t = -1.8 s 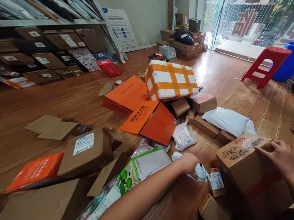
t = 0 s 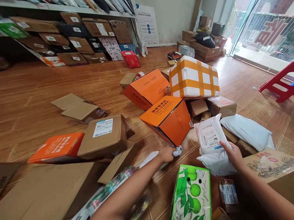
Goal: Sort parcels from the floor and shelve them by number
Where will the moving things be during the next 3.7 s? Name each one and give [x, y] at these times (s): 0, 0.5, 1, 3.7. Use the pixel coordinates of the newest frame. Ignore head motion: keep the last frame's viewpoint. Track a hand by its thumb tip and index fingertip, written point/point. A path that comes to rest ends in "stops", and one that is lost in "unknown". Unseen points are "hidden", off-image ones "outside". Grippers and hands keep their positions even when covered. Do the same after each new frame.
small pale blue mailer: [217, 164] [225, 200] [228, 210] [226, 203]
white labelled mailer: [210, 136] [209, 158] [209, 188] hidden
bunch of grey-white plastic mailers: [152, 158] [163, 170] [180, 189] [192, 196]
right hand: [219, 142]/[218, 146] [226, 166]/[221, 166] [218, 190]/[215, 180] [218, 178]/[212, 165]

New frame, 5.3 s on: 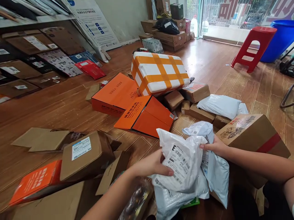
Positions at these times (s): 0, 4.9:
crumpled white plastic parcel: [243, 110] [237, 128]
right hand: [199, 148]/[198, 140] [229, 129]/[231, 130]

